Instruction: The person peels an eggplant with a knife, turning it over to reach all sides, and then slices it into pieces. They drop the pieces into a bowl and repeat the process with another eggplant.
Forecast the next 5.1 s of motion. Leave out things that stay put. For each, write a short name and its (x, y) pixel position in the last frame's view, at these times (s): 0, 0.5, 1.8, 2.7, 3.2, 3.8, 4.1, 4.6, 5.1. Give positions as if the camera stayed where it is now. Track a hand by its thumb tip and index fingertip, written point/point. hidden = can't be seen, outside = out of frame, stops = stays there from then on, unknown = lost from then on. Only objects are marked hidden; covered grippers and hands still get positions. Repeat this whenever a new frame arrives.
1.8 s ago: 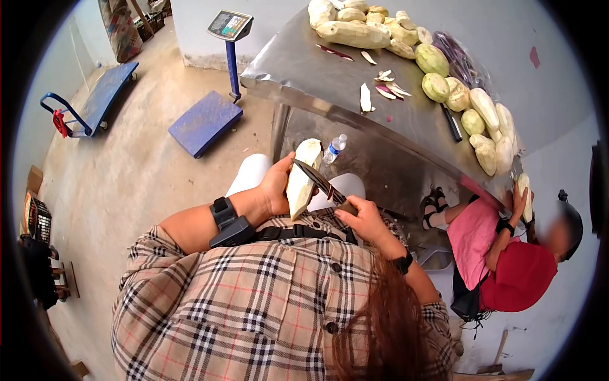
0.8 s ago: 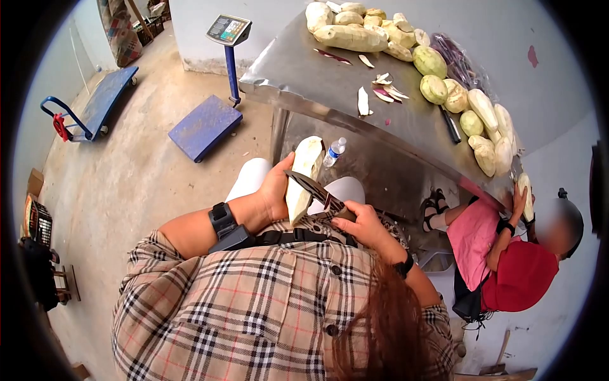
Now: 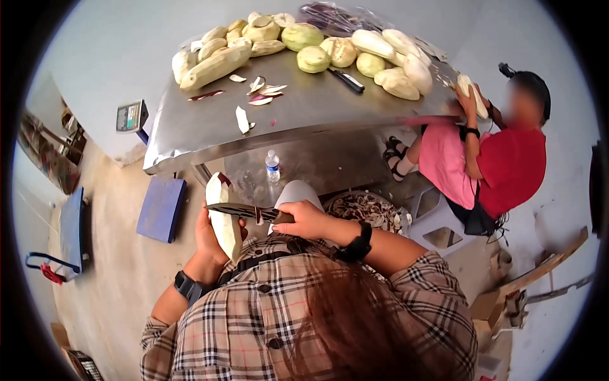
knife with dark blade: (251, 212) (250, 211) (253, 202) (255, 198) (256, 199) (253, 198) (253, 201) (260, 205) (256, 198)
right hand: (277, 229)/(283, 218) (278, 229)/(283, 219) (278, 221)/(277, 203) (280, 220)/(278, 201) (279, 223)/(272, 201) (281, 221)/(270, 198) (280, 223)/(271, 202) (282, 227)/(275, 209) (280, 221)/(273, 202)

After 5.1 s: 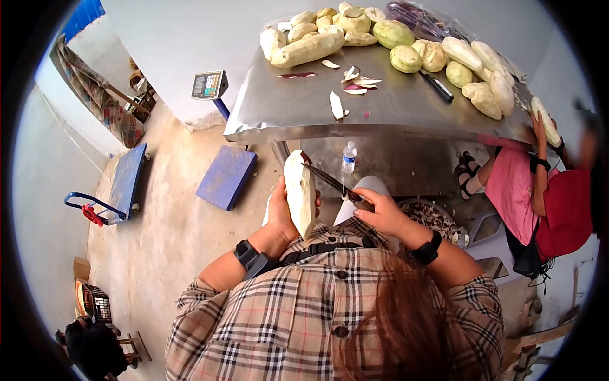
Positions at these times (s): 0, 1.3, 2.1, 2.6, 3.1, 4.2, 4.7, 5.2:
peeled eggplant: (300, 192) (289, 178) (304, 186) (303, 190) stops
knife with dark blade: (338, 186) (345, 173) (345, 185) (344, 191) stops
left hand: (282, 175)/(311, 178) (265, 157)/(304, 153) (282, 168)/(315, 171) (283, 172)/(314, 176) stops
right hand: (356, 213)/(353, 192) (358, 208)/(360, 184) (353, 215)/(351, 204) (351, 217)/(349, 207) stops

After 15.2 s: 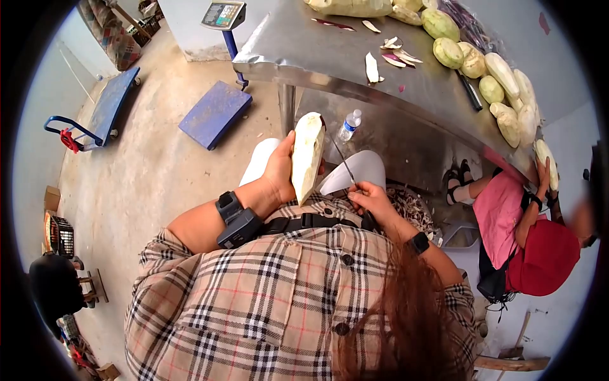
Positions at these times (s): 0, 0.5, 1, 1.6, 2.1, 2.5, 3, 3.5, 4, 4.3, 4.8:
peeled eggplant: (306, 156) (307, 157) (308, 161) (306, 160) (304, 147) (309, 123) (385, 141) (393, 162) (370, 149) (369, 152) (377, 158)
knife with dark blade: (347, 170) (346, 168) (347, 170) (350, 173) (359, 166) (411, 160) (453, 133) (445, 141) (407, 164) (376, 167) (386, 178)
left hand: (292, 132)/(321, 144) (292, 131)/(321, 143) (296, 135)/(321, 146) (293, 136)/(317, 147) (287, 121)/(319, 133) (285, 85)/(333, 102) (375, 93)/(421, 125) (394, 118)/(422, 161) (355, 109)/(394, 131) (355, 116)/(390, 134) (367, 121)/(397, 138)
right hand: (350, 193)/(349, 192) (350, 194)/(348, 192) (350, 194)/(349, 193) (351, 196)/(350, 193) (358, 187)/(357, 184) (391, 173)/(388, 160) (430, 168)/(409, 132) (416, 166)/(403, 156) (407, 203)/(410, 184) (389, 207)/(398, 179) (405, 215)/(412, 197)

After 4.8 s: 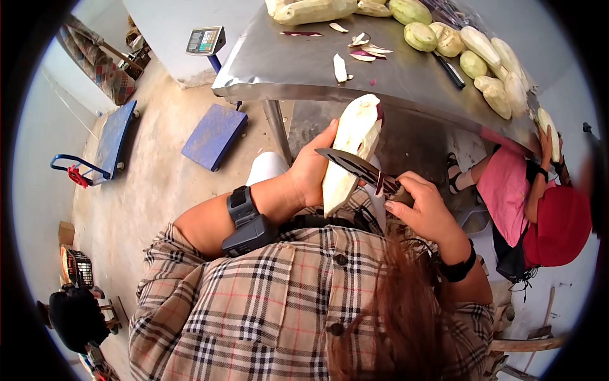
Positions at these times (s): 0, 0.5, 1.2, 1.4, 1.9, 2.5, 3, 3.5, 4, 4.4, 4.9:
peeled eggplant: (351, 153) (378, 166) (375, 169) (381, 178) (385, 180) (380, 181) (370, 172) (363, 166) (356, 157) (359, 160) (366, 176)
knife with dark blade: (364, 170) (401, 162) (456, 168) (471, 169) (482, 167) (430, 147) (382, 167) (375, 164) (383, 167) (387, 161) (375, 169)
left hand: (335, 119)/(368, 130) (373, 137)/(399, 156) (367, 135)/(395, 158) (375, 142)/(400, 165) (380, 144)/(405, 172) (375, 149)/(396, 178) (364, 150)/(386, 163) (349, 144)/(378, 150) (340, 132)/(374, 146) (350, 137)/(376, 150) (364, 157)/(380, 161)
right hand: (388, 204)/(395, 185) (410, 196)/(428, 193) (443, 185)/(453, 193) (464, 192)/(468, 202) (449, 196)/(451, 172) (415, 183)/(414, 157) (401, 204)/(404, 180) (386, 207)/(389, 183) (385, 207)/(390, 178) (386, 203)/(390, 180) (376, 206)/(378, 183)

